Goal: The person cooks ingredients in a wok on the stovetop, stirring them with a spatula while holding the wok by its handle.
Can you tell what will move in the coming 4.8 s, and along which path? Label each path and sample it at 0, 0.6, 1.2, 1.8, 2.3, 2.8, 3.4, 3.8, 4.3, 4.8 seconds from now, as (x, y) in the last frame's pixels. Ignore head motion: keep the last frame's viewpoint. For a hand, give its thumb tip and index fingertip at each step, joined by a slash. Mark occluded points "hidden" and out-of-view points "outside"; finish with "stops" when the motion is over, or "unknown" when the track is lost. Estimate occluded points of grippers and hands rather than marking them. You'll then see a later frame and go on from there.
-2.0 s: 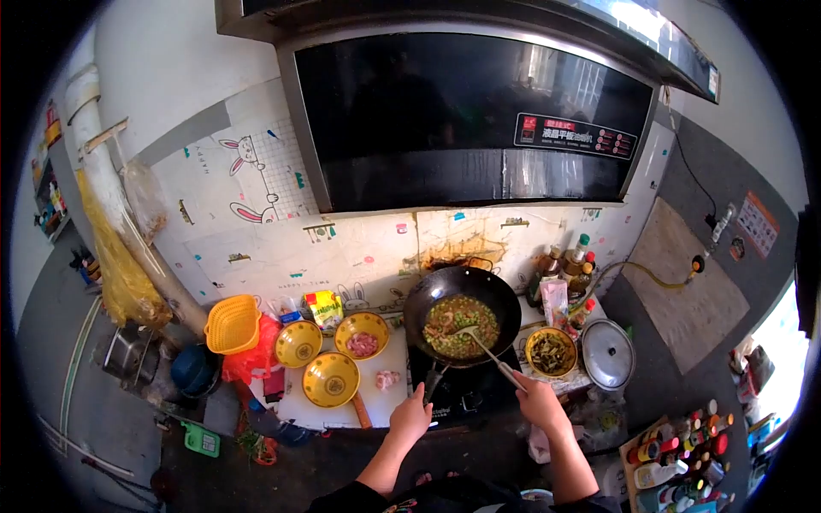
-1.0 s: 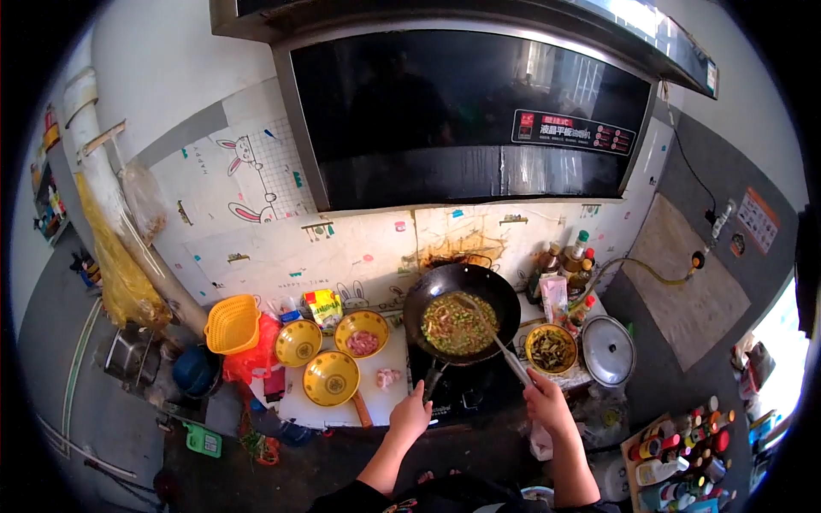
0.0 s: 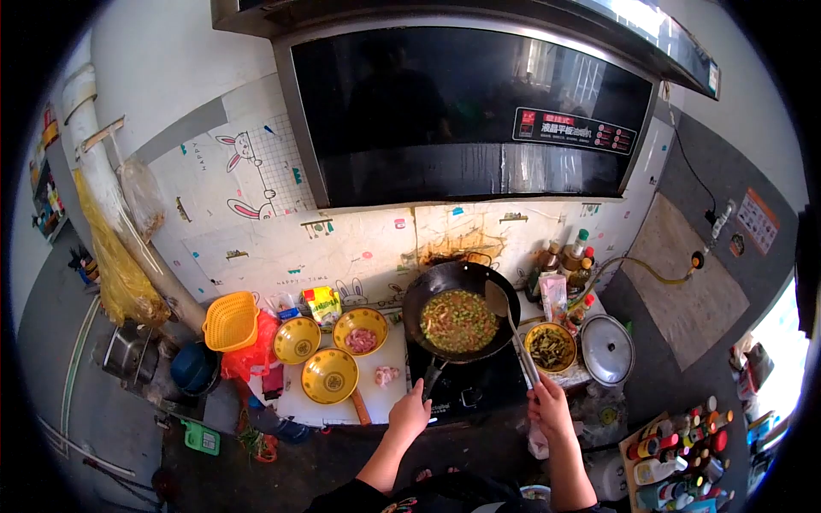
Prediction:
metal spatula: (513, 331) (514, 334) (480, 328) (501, 340) (476, 337) (466, 346) (457, 346) (462, 350) stops
right hand: (537, 383)/(535, 370) (518, 376)/(522, 360) (502, 374)/(502, 359) (515, 373)/(513, 366) (501, 366)/(493, 358) (491, 391)/(495, 365) (503, 394)/(492, 366) (495, 390)/(491, 367) stops

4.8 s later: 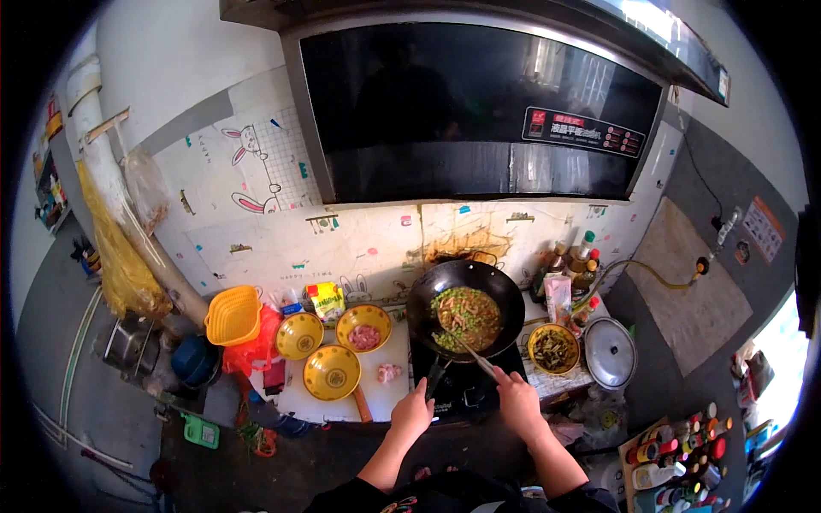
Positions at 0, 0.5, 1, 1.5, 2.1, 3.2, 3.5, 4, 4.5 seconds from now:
metal spatula: (471, 350) (466, 334) (483, 326) (493, 339) (510, 366) (490, 353) (482, 340) (455, 313) (506, 312)
right hand: (502, 389)/(500, 369) (498, 371)/(495, 351) (504, 361)/(506, 350) (523, 376)/(523, 364) (552, 395)/(548, 386) (529, 383)/(531, 369) (524, 336)/(516, 330) (485, 316)/(483, 315) (556, 333)/(550, 321)

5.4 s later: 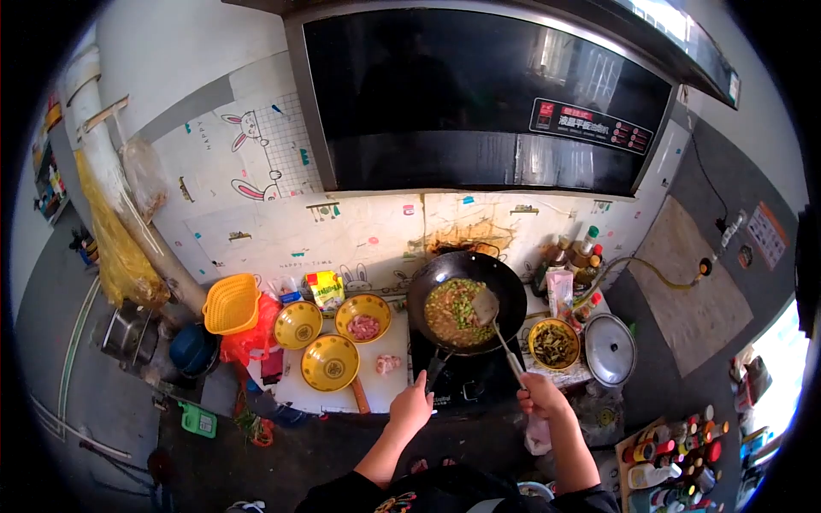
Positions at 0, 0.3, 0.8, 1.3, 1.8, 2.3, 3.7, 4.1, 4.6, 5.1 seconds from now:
metal spatula: (500, 337) (504, 320) (491, 323) (514, 313) (482, 320) (475, 314) (489, 340) (508, 340) (504, 351) (492, 341)
right hand: (522, 375)/(520, 379) (524, 368)/(522, 369) (506, 371)/(508, 375) (520, 352)/(522, 353) (502, 360)/(505, 350) (489, 351)/(497, 328) (521, 385)/(522, 368) (552, 379)/(549, 359) (540, 384)/(537, 368) (520, 380)/(520, 359)

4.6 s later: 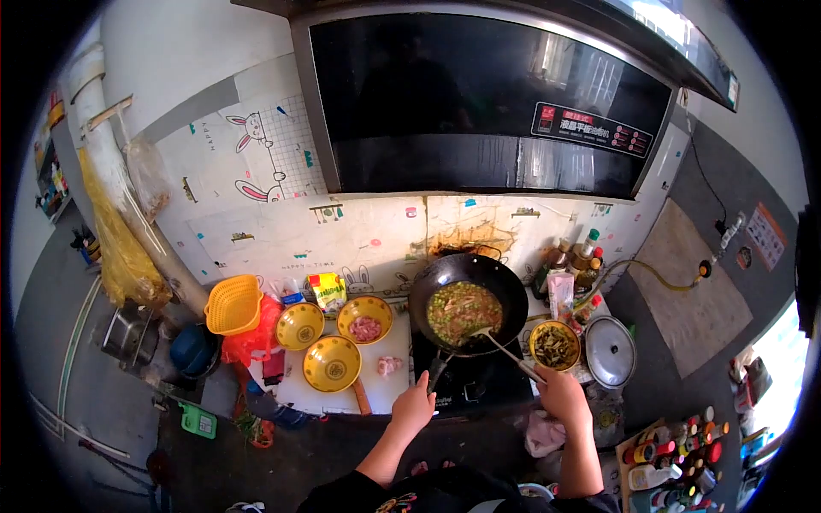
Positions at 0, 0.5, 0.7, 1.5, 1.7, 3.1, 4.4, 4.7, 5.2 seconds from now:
metal spatula: (505, 351) (494, 342) (492, 342) (483, 331) (489, 339) (469, 336) (509, 357) (505, 360) (489, 343)
right hand: (541, 384)/(538, 369) (522, 381)/(521, 360) (522, 382)/(523, 361) (508, 374)/(508, 354) (516, 383)/(516, 361) (501, 378)/(496, 356) (552, 389)/(546, 373) (542, 389)/(535, 377) (520, 384)/(517, 368)

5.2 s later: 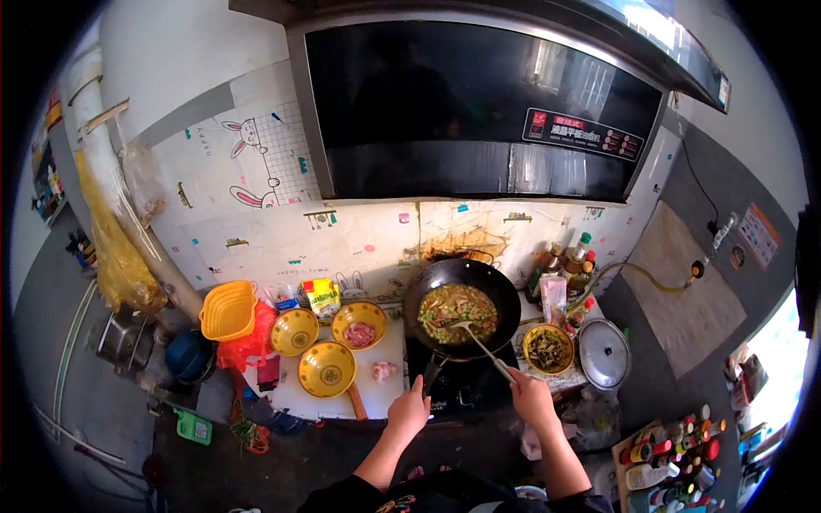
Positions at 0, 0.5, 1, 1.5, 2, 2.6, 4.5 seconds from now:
metal spatula: (482, 346) (519, 343) (500, 342) (515, 327) (490, 335) (491, 323) (471, 335)
right hand: (515, 386)/(511, 370) (559, 374)/(553, 361) (530, 380)/(527, 364) (539, 369)/(540, 351) (517, 376)/(515, 362) (513, 364)/(513, 352) (505, 370)/(498, 352)

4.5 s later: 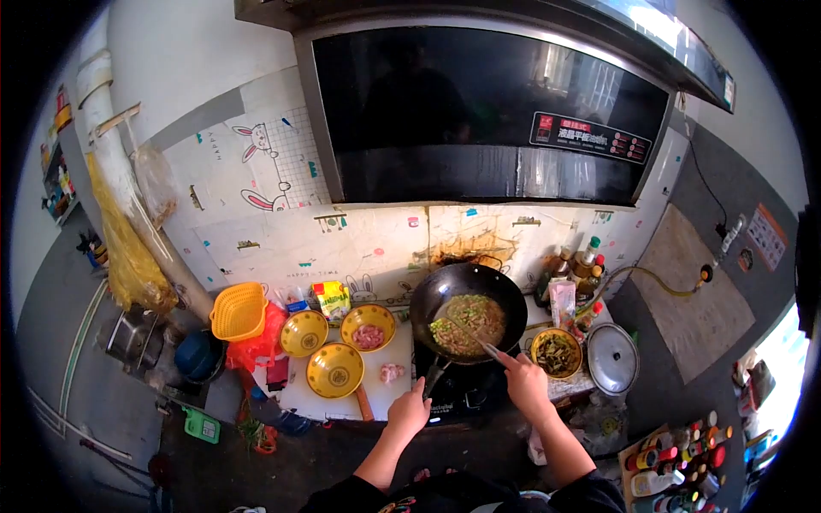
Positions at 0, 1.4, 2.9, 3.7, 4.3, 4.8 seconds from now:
metal spatula: (477, 339) (490, 356) (488, 342) (504, 352) (501, 353) (478, 351)
right hand: (510, 374)/(504, 356) (528, 394)/(524, 377) (516, 384)/(516, 363) (542, 387)/(539, 370) (541, 385)/(540, 368) (510, 389)/(508, 369)

